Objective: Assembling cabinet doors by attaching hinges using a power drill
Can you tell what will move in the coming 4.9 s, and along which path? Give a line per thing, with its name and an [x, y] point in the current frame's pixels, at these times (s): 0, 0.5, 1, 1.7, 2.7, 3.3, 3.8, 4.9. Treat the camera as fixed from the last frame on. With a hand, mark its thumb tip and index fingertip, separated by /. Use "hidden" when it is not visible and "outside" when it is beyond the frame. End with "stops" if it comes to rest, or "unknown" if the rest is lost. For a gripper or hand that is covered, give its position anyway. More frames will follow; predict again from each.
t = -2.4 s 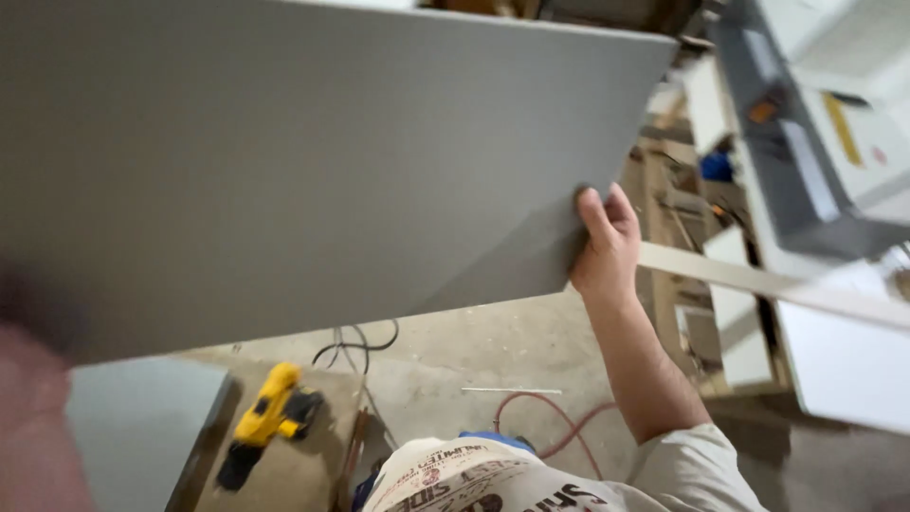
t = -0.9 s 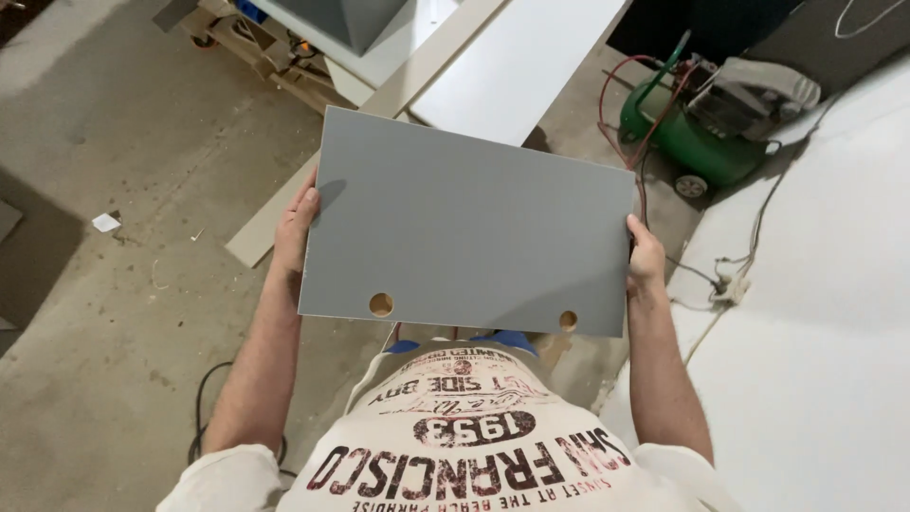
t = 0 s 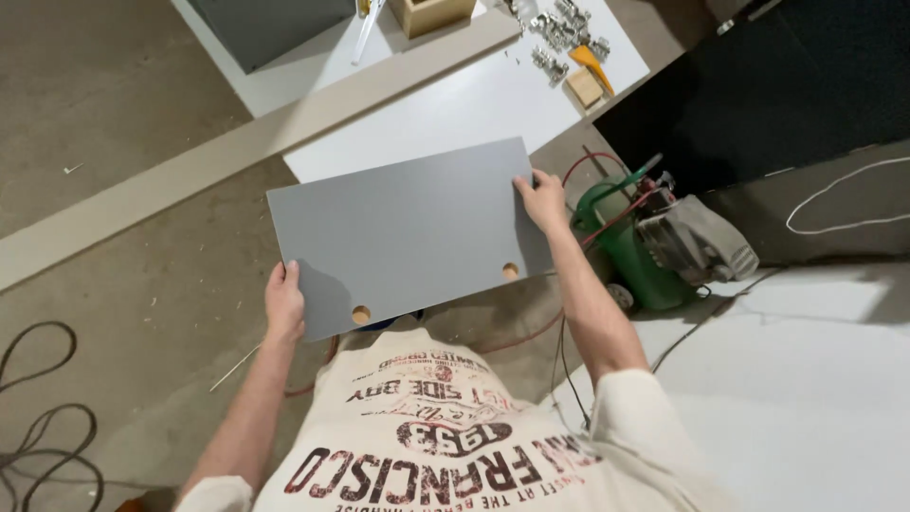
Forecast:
gray cabinet door panel: [409, 235] [402, 183] [407, 169] [423, 159] stops
metal cabinet hinge: [549, 65] [549, 65] [549, 65] [514, 111] [400, 257] [401, 258] [417, 239] [417, 239]
left hand: [293, 261]/[290, 258] [325, 242]/[308, 245] [328, 230]/[303, 244] [466, 226]/[463, 183] [410, 266]/[399, 264] [390, 249]/[396, 261] [371, 275]/[370, 292] [505, 182]/[504, 196]
right hand: [511, 178]/[523, 173] [476, 119]/[502, 118] [486, 111]/[496, 104] [522, 114]/[516, 105] [406, 244]/[401, 243] [407, 252]/[398, 249] [484, 133]/[482, 122] [518, 181]/[530, 175]

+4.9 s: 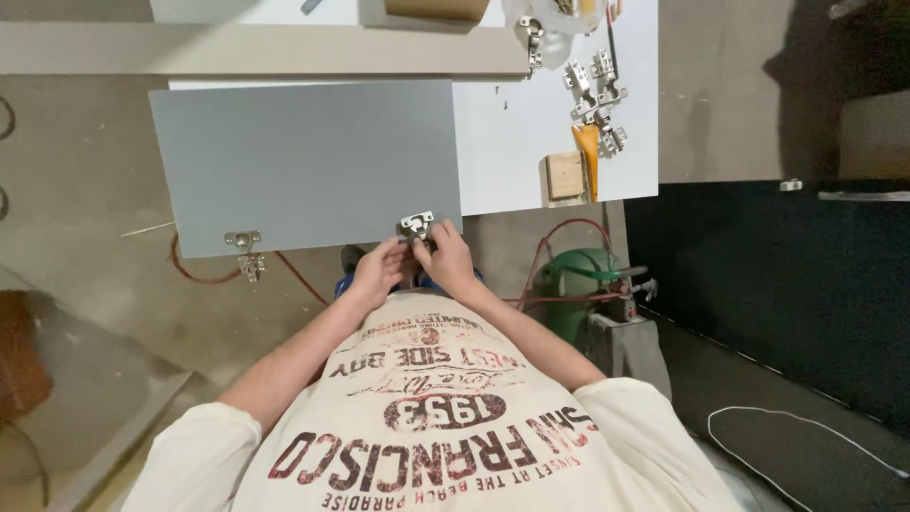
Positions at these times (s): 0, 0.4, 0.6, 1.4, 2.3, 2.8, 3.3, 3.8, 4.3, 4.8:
metal cabinet hinge: [417, 229] [414, 229] [412, 241] [459, 226] stops
yellow and black cordless drill: hidden hidden hidden hidden hidden outside [591, 149] [635, 103] [629, 109] [621, 114]
long beige wooden strip: [263, 50] [263, 50] [263, 50] [263, 50] [263, 50] [263, 50] [263, 50] [302, 46] [293, 54] [285, 146]
left hand: [401, 236]/[407, 243] [409, 217]/[408, 235] [419, 217]/[411, 238] [55, 379]/[56, 376] outside [39, 257]/[19, 221] [347, 152]/[340, 117] [309, 71]/[336, 19] [299, 80]/[334, 40] [301, 174]/[336, 142]
right hand: [418, 241]/[434, 242] [405, 246]/[424, 244] [413, 243]/[411, 224] [312, 183]/[321, 180] [250, 222]/[267, 215] [108, 290]/[97, 236] [574, 151]/[580, 149] [602, 108]/[617, 105] [594, 118]/[618, 117] [460, 198]/[469, 168]

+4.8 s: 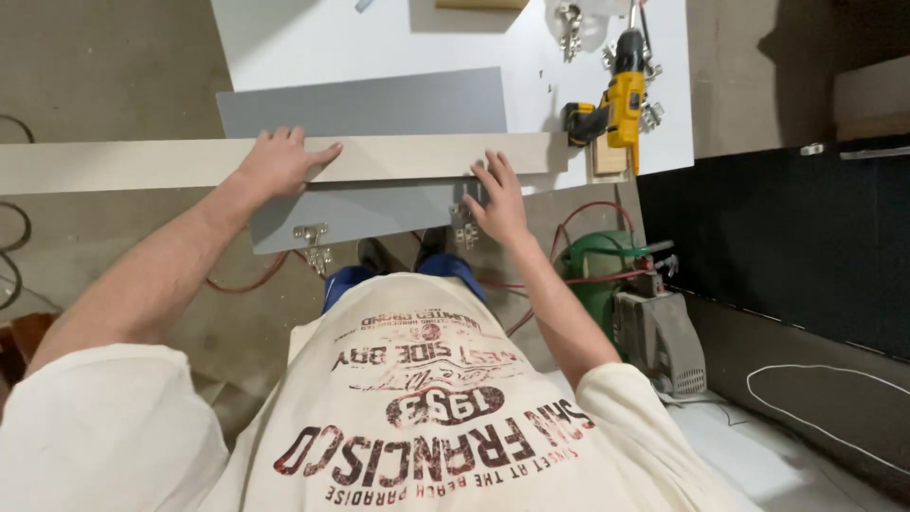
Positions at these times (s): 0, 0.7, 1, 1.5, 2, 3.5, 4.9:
yellow and black cordless drill: [620, 102] [620, 102] [620, 102] [620, 102] [620, 102] [631, 52] [663, 196]
long beige wooden strip: [284, 161] [265, 196] [276, 200] [246, 197] [296, 193] [372, 187] [372, 187]
left hand: [302, 188]/[336, 153] [349, 253]/[343, 181] [333, 242]/[340, 181] [380, 232]/[389, 178] [382, 228]/[395, 182] [514, 105]/[509, 98] [535, 81]/[533, 83]
right hand: [463, 200]/[470, 169] [439, 233]/[454, 189] [436, 228]/[451, 186] [434, 221]/[448, 183] [443, 200]/[441, 164] [597, 71]/[607, 65] [628, 206]/[628, 224]

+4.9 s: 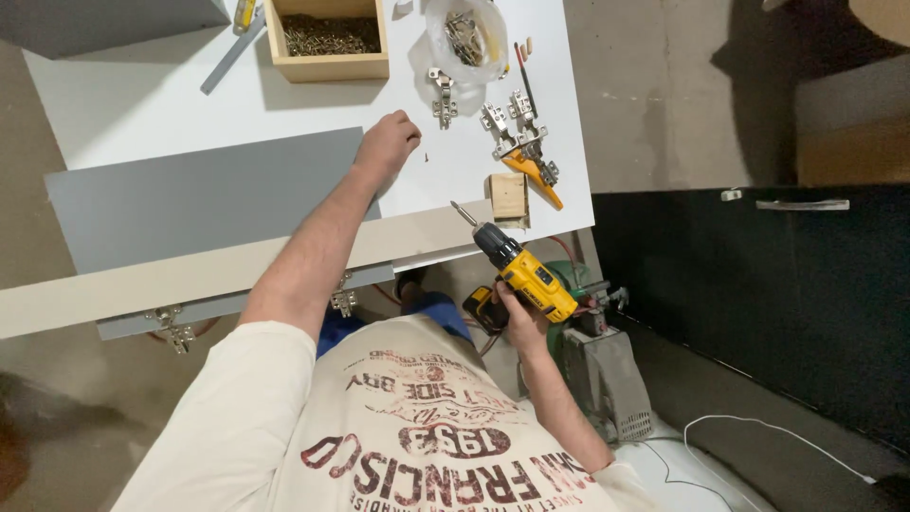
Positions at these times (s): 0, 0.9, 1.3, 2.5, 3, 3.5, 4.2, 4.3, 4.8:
yellow and black cordless drill: [526, 277] [422, 377] [384, 349] [344, 306] [341, 306] [334, 296] [326, 291] [328, 294] [341, 296]
small screw: [415, 139] [339, 328] [357, 288] [346, 272] [343, 272] [298, 274] [289, 270] [290, 269] [306, 268]
left hand: [418, 140]/[418, 141] [347, 323]/[353, 317] [370, 286]/[379, 283] [363, 279]/[370, 270] [361, 279]/[369, 272] [308, 288]/[310, 248] stops
right hand: [498, 284]/[500, 302] [429, 390]/[430, 391] [394, 362]/[397, 370] [365, 323]/[374, 315] [364, 321]/[375, 314] [369, 315]/[382, 314] [362, 307]/[374, 313] [363, 306]/[374, 313] [376, 321]/[387, 289]

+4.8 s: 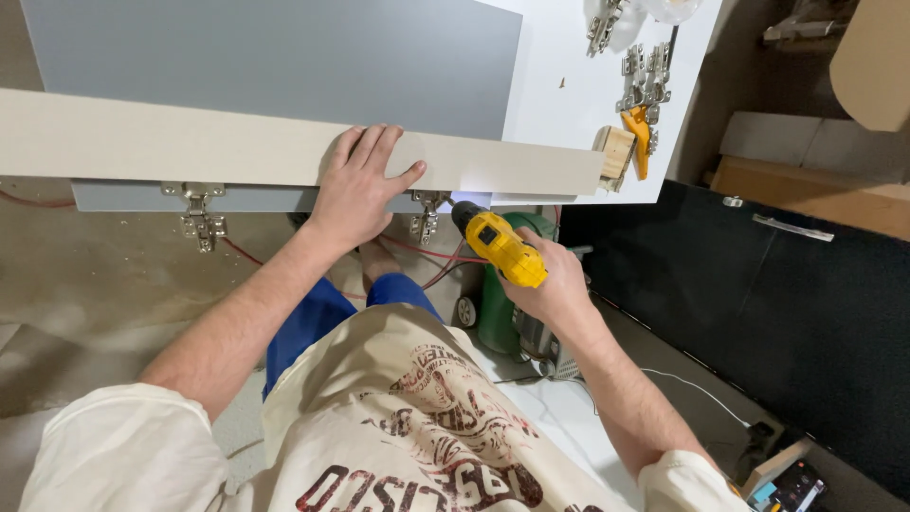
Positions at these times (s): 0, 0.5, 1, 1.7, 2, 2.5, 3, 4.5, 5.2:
yellow and black cordless drill: [499, 243] [519, 292] [574, 321] [577, 317] [563, 316] [520, 317] [495, 283] [471, 228] [464, 223]
small screw: [562, 82] [562, 82] [562, 82] [536, 176] [525, 218] [422, 244] [413, 204] [408, 193] [405, 188]
left hand: [387, 211]/[418, 167] [396, 215]/[417, 170] [524, 102]/[523, 86] [539, 128]/[544, 122] [525, 213]/[523, 199] [415, 240]/[419, 232] [408, 205]/[408, 207] [368, 203]/[397, 150] [365, 205]/[395, 151]
right hand: [503, 274]/[513, 238] [511, 310]/[518, 292] [549, 322]/[550, 329] [579, 308]/[580, 304] [539, 308]/[558, 299] [494, 321]/[502, 311] [482, 297]/[492, 292] [472, 249]/[485, 256] [470, 244]/[483, 222]

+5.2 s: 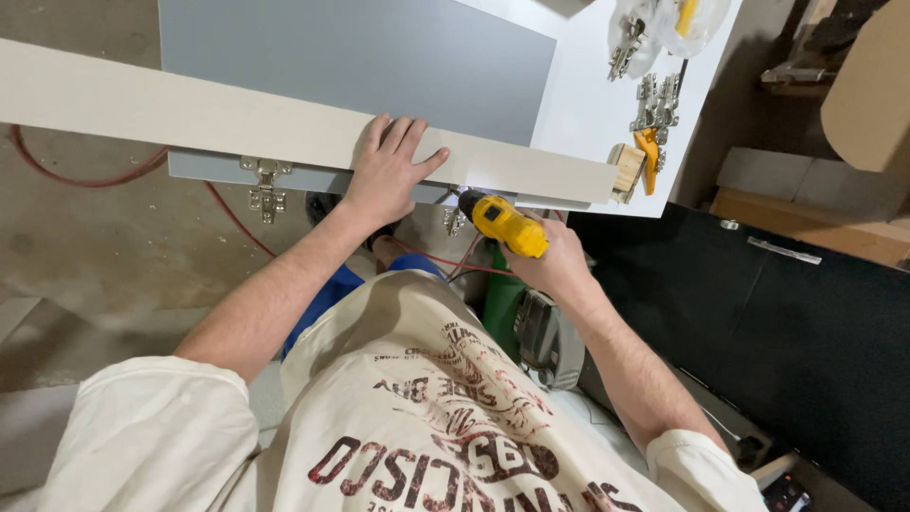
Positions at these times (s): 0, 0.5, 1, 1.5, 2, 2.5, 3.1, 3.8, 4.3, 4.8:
yellow and black cordless drill: [503, 223] [492, 243] [526, 266] [548, 300] [525, 266] [517, 247] [511, 230] [542, 311] [543, 316] [555, 314]
left hand: [408, 204]/[443, 156] [407, 205]/[443, 156] [404, 207]/[440, 157] [480, 152]/[477, 142] [459, 193]/[483, 139] [458, 193]/[482, 138] [463, 191]/[485, 140] [467, 194]/[484, 141] outside outside
right hand: [508, 242]/[519, 224] [497, 279]/[506, 245] [515, 286]/[522, 282] [532, 308]/[537, 305] [518, 275]/[524, 295] [512, 268]/[519, 272] [513, 263]/[523, 246] [523, 316]/[531, 311] [525, 314]/[536, 301] [540, 314]/[546, 299]

